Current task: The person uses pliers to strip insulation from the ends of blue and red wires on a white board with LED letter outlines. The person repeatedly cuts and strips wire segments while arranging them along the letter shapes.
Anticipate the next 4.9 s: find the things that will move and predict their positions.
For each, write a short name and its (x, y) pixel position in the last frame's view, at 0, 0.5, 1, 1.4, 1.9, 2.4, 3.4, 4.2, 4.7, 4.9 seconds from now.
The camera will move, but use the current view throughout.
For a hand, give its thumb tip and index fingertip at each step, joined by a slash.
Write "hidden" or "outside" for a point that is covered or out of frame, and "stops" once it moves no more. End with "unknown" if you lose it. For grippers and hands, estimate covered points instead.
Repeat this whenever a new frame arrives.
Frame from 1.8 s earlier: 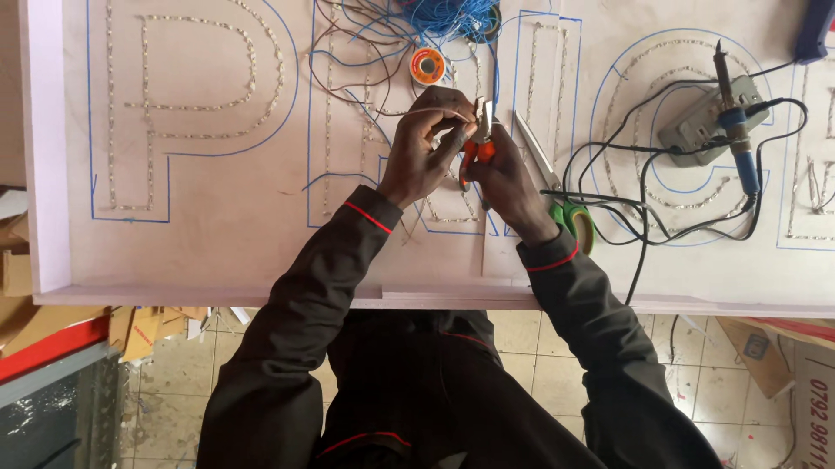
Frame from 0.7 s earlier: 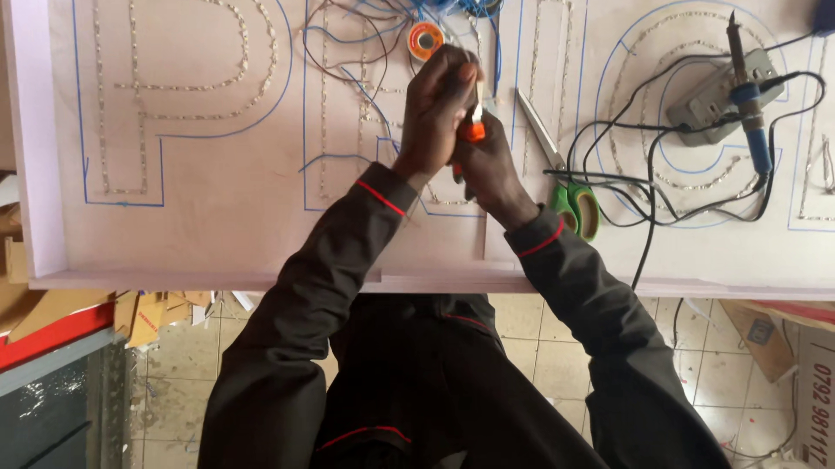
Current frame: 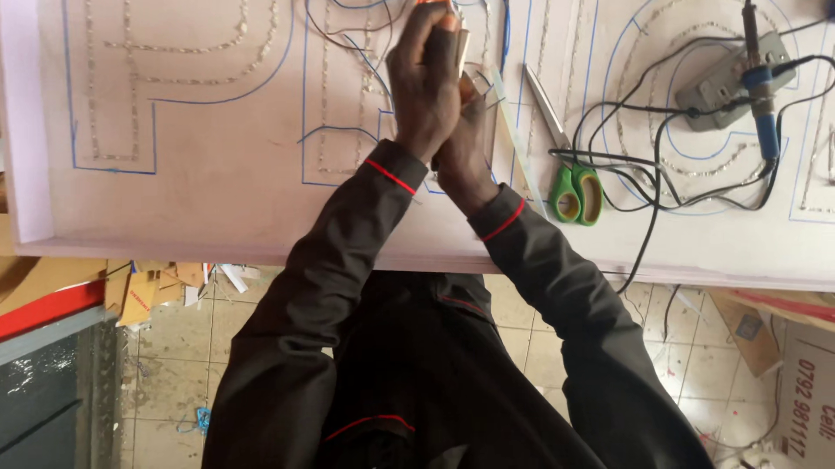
orange-handled pliers: (461, 65) (462, 88) (490, 78) (489, 79) (500, 81) (509, 72) (475, 84) (477, 72) (463, 86) (466, 86)
short grey-brown wire piece: (451, 4) outside (424, 65) (434, 86) (438, 94) hidden hidden hidden hidden hidden
short grey-brown wire piece: hidden hidden hidden hidden hidden hidden (404, 15) (439, 29) (432, 39) (437, 45)
left hand: (447, 21)/(458, 31) outside/(421, 14) (415, 69)/(423, 84) (426, 93)/(433, 104) (410, 109)/(420, 126) (377, 60)/(385, 46) (399, 44)/(395, 43) (420, 29)/(416, 30) (450, 52)/(440, 45) (456, 60)/(449, 53)
right hand: (435, 97)/(438, 110) (437, 91)/(450, 95) (488, 56)/(459, 54) (470, 57)/(450, 49) (464, 78)/(463, 73) (483, 75)/(474, 71) (442, 84)/(438, 72) (453, 92)/(456, 54) (436, 97)/(437, 72) (434, 91)/(439, 70)

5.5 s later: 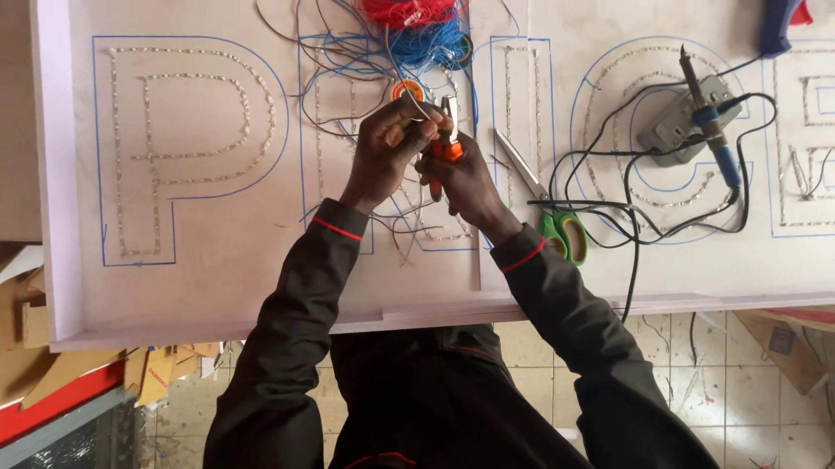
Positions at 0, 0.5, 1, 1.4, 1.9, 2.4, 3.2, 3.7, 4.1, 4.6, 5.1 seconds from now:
orange-handled pliers: (447, 145) (447, 144) (465, 135) (535, 117) (514, 123) (498, 132) (457, 158) (455, 160) (466, 151) (458, 171) (472, 161)
short grey-brown wire piece: (419, 106) (427, 74) (343, 43) (388, 170) hidden hidden hidden hidden hidden hidden hidden
short grey-brown wire piece: hidden hidden hidden hidden (421, 149) (387, 132) (431, 143) (441, 145) (448, 149) (436, 113) (449, 93)
left hand: (435, 121)/(440, 116) (426, 89)/(440, 98) (345, 70)/(362, 63) (367, 160)/(374, 176) (408, 148)/(422, 144) (392, 114)/(393, 116) (441, 141)/(442, 132) (441, 153)/(426, 126) (464, 163)/(431, 171) (449, 129)/(459, 138) (437, 109)/(443, 103)
right hand: (420, 161)/(424, 158) (423, 150)/(432, 159) (440, 130)/(457, 138) (534, 98)/(517, 97) (507, 119)/(499, 90) (486, 125)/(470, 108) (441, 177)/(434, 135) (428, 173)/(424, 145) (458, 169)/(445, 159) (422, 186)/(428, 195) (437, 154)/(441, 165)

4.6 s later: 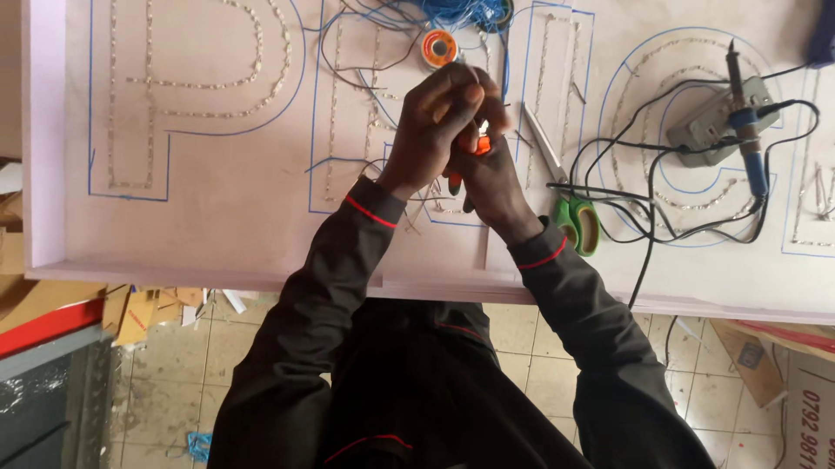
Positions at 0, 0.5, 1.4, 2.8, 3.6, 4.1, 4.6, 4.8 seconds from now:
orange-handled pliers: (480, 141) (494, 133) (536, 95) (449, 132) (458, 133) (457, 134) (472, 131) (466, 116)
short grey-brown wire piece: (468, 72) (485, 51) (409, 172) hidden hidden hidden hidden hidden
short grey-brown wire piece: hidden hidden hidden (368, 28) (438, 53) (431, 75) (503, 100) (465, 41)
left hand: (485, 90)/(492, 102) (470, 67)/(477, 63) (409, 170)/(374, 190) (371, 58)/(381, 54) (436, 90)/(430, 86) (426, 91)/(425, 90) (487, 102)/(502, 109) (441, 55)/(459, 57)
right hand: (440, 153)/(444, 163) (458, 121)/(461, 133) (525, 90)/(520, 65) (428, 164)/(410, 125) (427, 147)/(428, 154) (429, 144)/(426, 153) (445, 145)/(444, 145) (433, 125)/(455, 131)

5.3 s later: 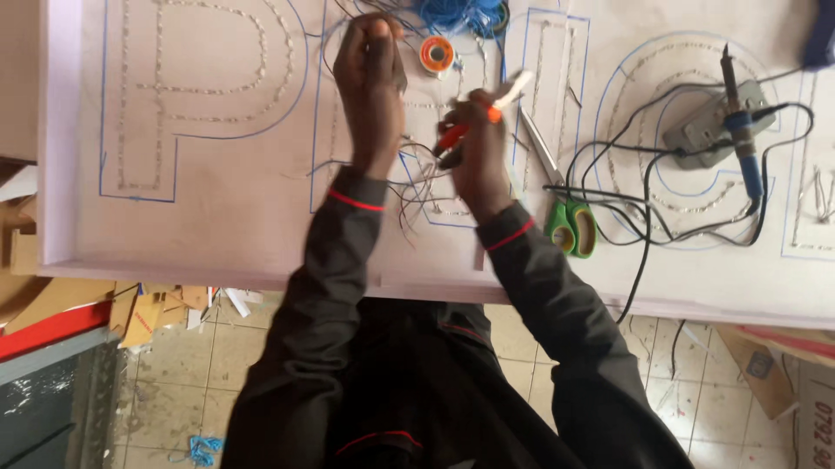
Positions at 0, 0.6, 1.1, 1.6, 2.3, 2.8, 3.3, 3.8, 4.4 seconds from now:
orange-handled pliers: (485, 115) (548, 103) (518, 104) (485, 114) (472, 123) (477, 128) (476, 133) (467, 122) (536, 104)
short grey-brown wire piece: hidden hidden (374, 105) (370, 35) (411, 57) (414, 53) (451, 61) (444, 46) hidden
left hand: (358, 29)/(380, 39) (388, 126)/(396, 130) (374, 90)/(383, 97) (384, 55)/(399, 40) (415, 70)/(436, 66) (415, 63)/(433, 44) (460, 100)/(471, 101) (442, 61)/(456, 57) (390, 85)/(400, 96)
right hand: (456, 105)/(474, 115) (544, 80)/(540, 79) (515, 88)/(504, 83) (463, 142)/(460, 98) (450, 149)/(437, 107) (444, 128)/(459, 137) (434, 159)/(448, 138) (445, 124)/(476, 136) (530, 80)/(528, 91)

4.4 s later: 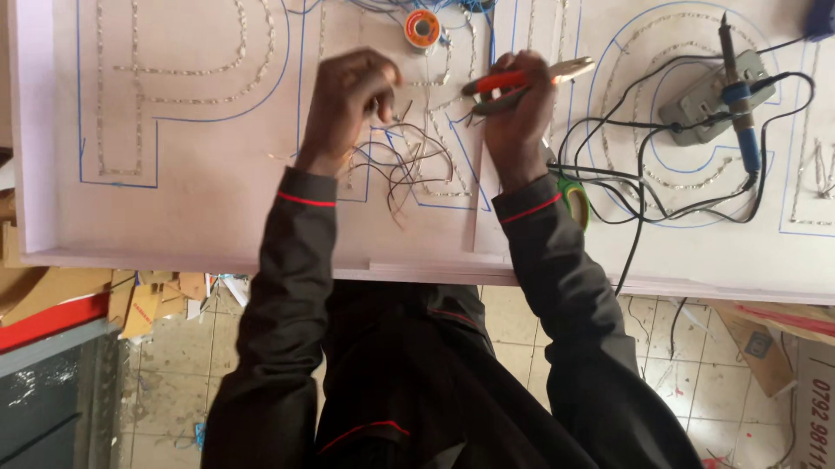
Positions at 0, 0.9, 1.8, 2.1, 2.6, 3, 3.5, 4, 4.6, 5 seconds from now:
orange-handled pliers: (530, 81) (509, 82) (452, 99) (447, 107) (436, 109) (458, 95) (435, 109) (456, 89) (522, 86) (522, 76)
short blue wire piece: hidden outside (441, 87) (458, 88) (450, 87) (457, 73) (413, 13) (441, 1) hidden hidden
left hand: (375, 64)/(387, 75) outside (438, 87)/(437, 80) (427, 93)/(417, 73) (414, 104)/(407, 91) (423, 65)/(407, 99) (410, 45)/(425, 61) (420, 40)/(431, 29) (383, 80)/(388, 99) (358, 78)/(363, 65)
right hand: (523, 56)/(521, 67) (524, 58)/(496, 49) (435, 122)/(433, 91) (425, 107)/(438, 105) (415, 113)/(434, 118) (428, 103)/(430, 80) (415, 127)/(413, 133) (430, 107)/(441, 119) (522, 58)/(509, 59) (512, 68)/(512, 55)

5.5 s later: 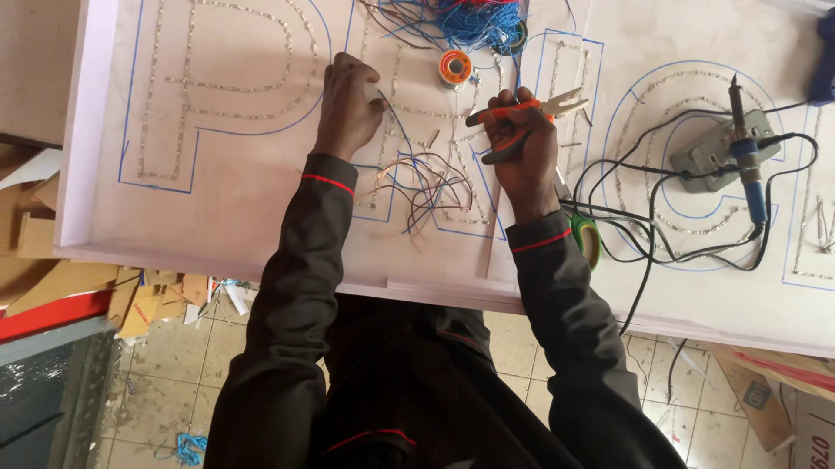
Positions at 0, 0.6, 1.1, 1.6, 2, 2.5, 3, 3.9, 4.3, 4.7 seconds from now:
orange-handled pliers: (527, 115) (516, 121) (505, 118) (469, 128) (476, 125) (478, 128) (512, 115) (484, 111) (471, 113) (465, 114)
short blue wire piece: hidden (399, 47) (414, 47) (434, 82) (446, 89) (449, 101) (475, 103) (406, 39) (381, 21) (411, 35)
left hand: (381, 102)/(375, 81) (392, 42)/(395, 44) (416, 28)/(412, 37) (432, 39)/(433, 67) (454, 47)/(452, 79) (455, 50)/(451, 69) (468, 84)/(470, 93) (407, 39)/(404, 44) (380, 35)/(382, 37) (420, 58)/(420, 60)
right hand: (511, 116)/(522, 95) (500, 122)/(509, 104) (482, 117)/(492, 106) (443, 119)/(433, 110) (448, 119)/(446, 121) (449, 117)/(451, 126) (497, 91)/(491, 97) (463, 113)/(465, 98) (452, 117)/(451, 104) (443, 123)/(442, 102)

